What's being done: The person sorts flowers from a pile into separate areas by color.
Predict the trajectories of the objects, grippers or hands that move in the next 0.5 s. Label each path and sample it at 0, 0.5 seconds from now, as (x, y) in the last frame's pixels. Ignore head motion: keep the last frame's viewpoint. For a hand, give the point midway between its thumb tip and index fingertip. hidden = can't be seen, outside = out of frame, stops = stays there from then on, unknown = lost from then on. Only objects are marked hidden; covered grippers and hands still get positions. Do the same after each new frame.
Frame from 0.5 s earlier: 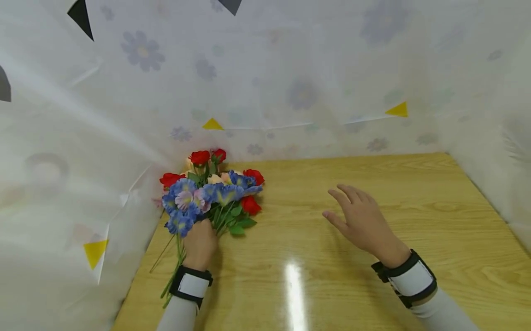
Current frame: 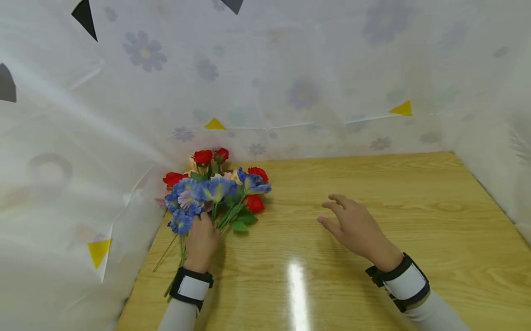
blue iris flower: (251, 185) (244, 173)
red rose with leafy stem: (237, 219) (228, 210)

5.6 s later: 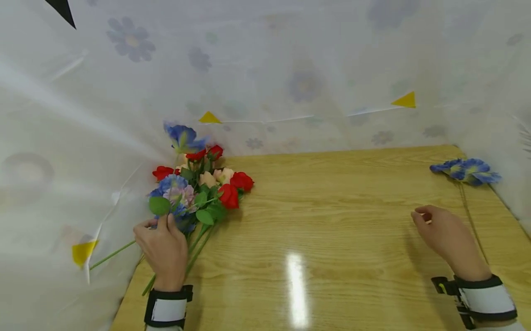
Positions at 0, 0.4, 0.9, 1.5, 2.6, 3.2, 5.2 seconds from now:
blue iris flower: (183, 143) (159, 128) (197, 145) (187, 104) (229, 127) (374, 85) (457, 149)
red rose with leafy stem: (197, 208) (198, 206) (212, 220) (222, 239) (222, 239) (222, 239) (220, 227)
left hand: (171, 218) (170, 207) (158, 213) (222, 198) (299, 205) (210, 224) (204, 245)
right hand: (414, 214) (371, 214) (360, 216) (331, 226) (310, 229) (408, 199) (498, 240)

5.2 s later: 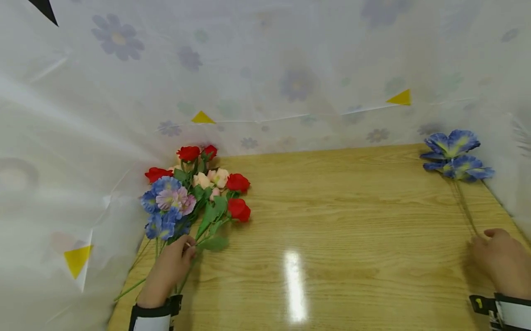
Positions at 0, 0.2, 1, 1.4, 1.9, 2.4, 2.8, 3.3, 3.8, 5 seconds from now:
red rose with leafy stem: (213, 234) (209, 220) (229, 186) (248, 188) (257, 190) (283, 171) (346, 163) (400, 174) (410, 179) (412, 187)
red rose with leafy stem: (216, 207) (216, 207) (216, 207) (216, 207) (216, 207) (216, 207) (216, 207) (216, 207) (213, 210) (216, 194)
left hand: (199, 248) (195, 235) (229, 207) (259, 207) (275, 208) (256, 214) (214, 229) (211, 243) (209, 238) (224, 220)
right hand: (491, 237) (487, 232) (374, 220) (317, 241) (292, 258) (328, 238) (373, 221) (422, 223) (434, 226) (432, 231)

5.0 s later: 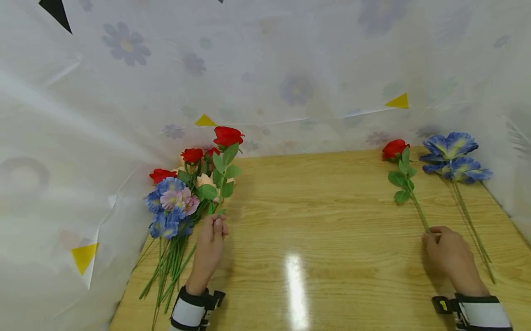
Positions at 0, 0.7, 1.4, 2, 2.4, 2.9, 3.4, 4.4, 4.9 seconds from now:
red rose with leafy stem: (220, 188) (243, 187) (261, 195) (278, 189) (332, 168) (391, 177) (400, 185) (396, 190) (393, 190)
pink tulip: (208, 222) (208, 222) (208, 222) (208, 222) (208, 222) (208, 222) (213, 226) (228, 205) (216, 201)
left hand: (227, 219) (264, 219) (288, 228) (267, 226) (212, 230) (206, 238) (211, 244) (225, 225) (226, 218)
right hand: (431, 231) (372, 228) (300, 256) (319, 248) (361, 225) (409, 220) (421, 225) (424, 233) (398, 226)

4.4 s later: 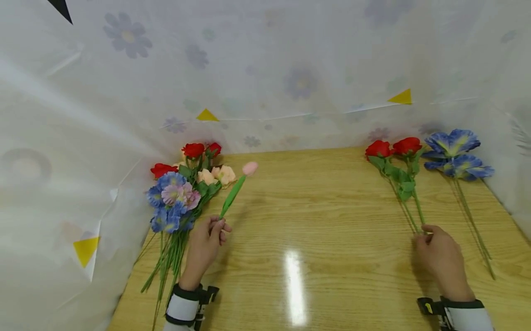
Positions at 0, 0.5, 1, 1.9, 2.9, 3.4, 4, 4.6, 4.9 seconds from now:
pink tulip: (230, 200) (218, 196) (248, 191) (274, 199) (348, 172) (365, 181) (373, 189) stops
left hand: (226, 220) (228, 213) (256, 211) (297, 220) (205, 210) (170, 224) (161, 248) (173, 251) (181, 248)
right hand: (425, 230) (400, 223) (335, 238) (300, 250) (365, 215) (382, 216) (393, 220) (385, 221) (379, 223)

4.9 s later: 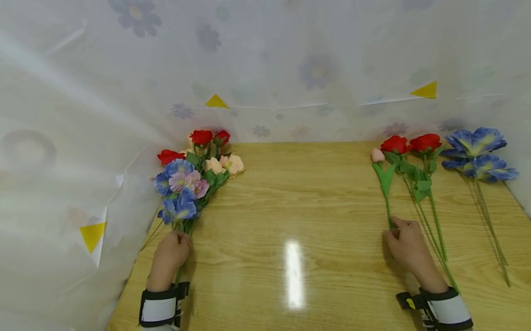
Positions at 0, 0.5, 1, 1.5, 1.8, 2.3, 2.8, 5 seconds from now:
blue iris flower: (178, 211) (165, 192) (183, 175) (253, 166) (268, 173) (264, 182) (301, 151) (504, 176)
left hand: (188, 238) (174, 220) (199, 203) (267, 199) (283, 205) (291, 213) (256, 203) (185, 228)
right hand: (392, 223) (388, 224) (369, 223) (319, 237) (299, 248) (304, 252) (343, 228) (517, 246)

